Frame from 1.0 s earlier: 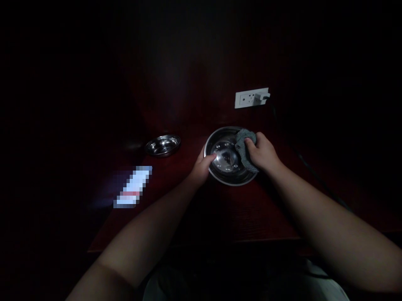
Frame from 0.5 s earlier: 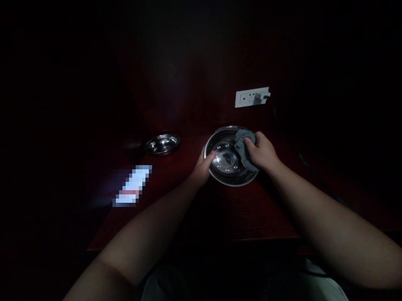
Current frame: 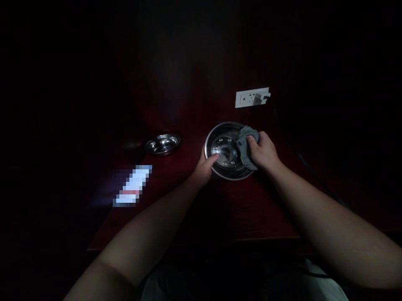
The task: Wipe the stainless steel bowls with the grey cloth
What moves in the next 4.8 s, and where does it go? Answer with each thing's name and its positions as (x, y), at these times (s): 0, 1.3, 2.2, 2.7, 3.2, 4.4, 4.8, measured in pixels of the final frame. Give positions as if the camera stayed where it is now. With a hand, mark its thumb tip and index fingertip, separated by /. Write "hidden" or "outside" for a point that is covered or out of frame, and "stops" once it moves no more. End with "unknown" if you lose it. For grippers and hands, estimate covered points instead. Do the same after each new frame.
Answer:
left hand: (219, 154)/(212, 141) (219, 154)/(212, 140) (214, 153)/(212, 144) (214, 152)/(214, 144) stops

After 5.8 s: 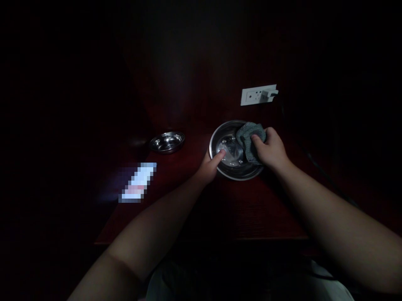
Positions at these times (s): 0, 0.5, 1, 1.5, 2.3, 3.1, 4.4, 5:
left hand: (225, 149)/(224, 142) (225, 150)/(223, 142) (228, 153)/(220, 138) (228, 156)/(219, 138) (231, 162)/(221, 141) (231, 162)/(223, 140) (231, 160)/(224, 141) (225, 156)/(216, 140)

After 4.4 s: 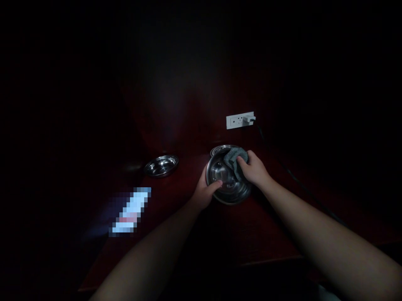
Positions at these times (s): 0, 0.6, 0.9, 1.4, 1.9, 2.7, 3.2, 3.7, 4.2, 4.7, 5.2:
large stainless steel bowl: (229, 176) (226, 172) (226, 172) (230, 178) (227, 176) (223, 172) (221, 173) (215, 171) (219, 171) (222, 174) (227, 177)
grey cloth: (235, 161) (236, 162) (236, 163) (236, 164) (235, 163) (234, 161) (231, 162) (253, 151) (237, 154) (237, 160) (240, 161)
left hand: (222, 181)/(215, 163) (216, 177)/(208, 162) (215, 177)/(212, 165) (217, 179)/(215, 165) (212, 175)/(211, 165) (207, 170)/(206, 163) (206, 170)/(205, 164) (204, 169)/(201, 163) (206, 171)/(203, 162) (208, 173)/(206, 163) (213, 174)/(211, 163)
right hand: (238, 157)/(241, 159) (239, 157)/(242, 160) (239, 157)/(241, 160) (236, 159)/(240, 161) (237, 161)/(238, 161) (240, 156)/(243, 156) (235, 159)/(232, 161) (262, 148)/(257, 152) (240, 157)/(233, 158) (236, 159)/(235, 158) (239, 160)/(242, 162)

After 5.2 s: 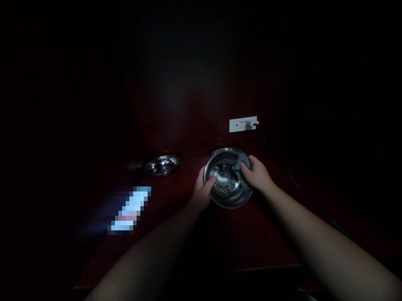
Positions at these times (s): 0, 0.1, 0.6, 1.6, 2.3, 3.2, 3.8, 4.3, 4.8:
large stainless steel bowl: (228, 180) (228, 180) (228, 179) (220, 172) (213, 170) (226, 184) (237, 195) stops
grey cloth: (241, 165) (241, 165) (243, 169) (249, 157) (247, 161) (242, 159) (237, 168) (231, 171) (230, 171)
left hand: (214, 176)/(212, 165) (214, 176)/(212, 165) (213, 176)/(212, 166) (208, 173)/(203, 161) (204, 172)/(198, 161) (210, 176)/(211, 169) (221, 186)/(221, 183) (218, 178)/(216, 178) (233, 197)/(239, 188)
right hand: (240, 164)/(243, 166) (239, 164)/(243, 166) (241, 160)/(243, 165) (248, 161)/(247, 160) (250, 159)/(252, 157) (250, 160)/(247, 154) (247, 158)/(244, 159) (236, 165)/(234, 166) (233, 166)/(231, 167)

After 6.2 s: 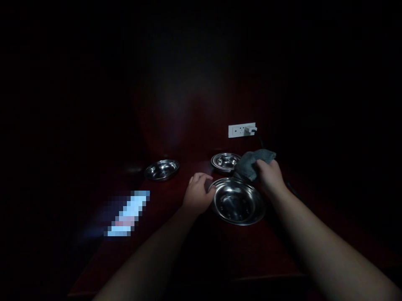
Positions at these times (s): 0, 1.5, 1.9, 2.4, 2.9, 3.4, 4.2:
large stainless steel bowl: (237, 201) (229, 193) (225, 189) (226, 189) (226, 186) stops
grey cloth: (252, 164) (247, 168) (234, 167) (237, 171) (240, 170) (237, 172) (237, 173)
left hand: (213, 187)/(213, 181) (206, 185)/(207, 182) (205, 183)/(204, 177) (206, 181)/(204, 175) (215, 186)/(212, 172) (209, 184)/(209, 174) (207, 184)/(208, 176)
right hand: (252, 162)/(252, 160) (245, 174)/(243, 171) (236, 172)/(238, 173) (235, 172)/(236, 173) (237, 169)/(239, 171) (235, 170)/(237, 172) (241, 173)/(237, 171)

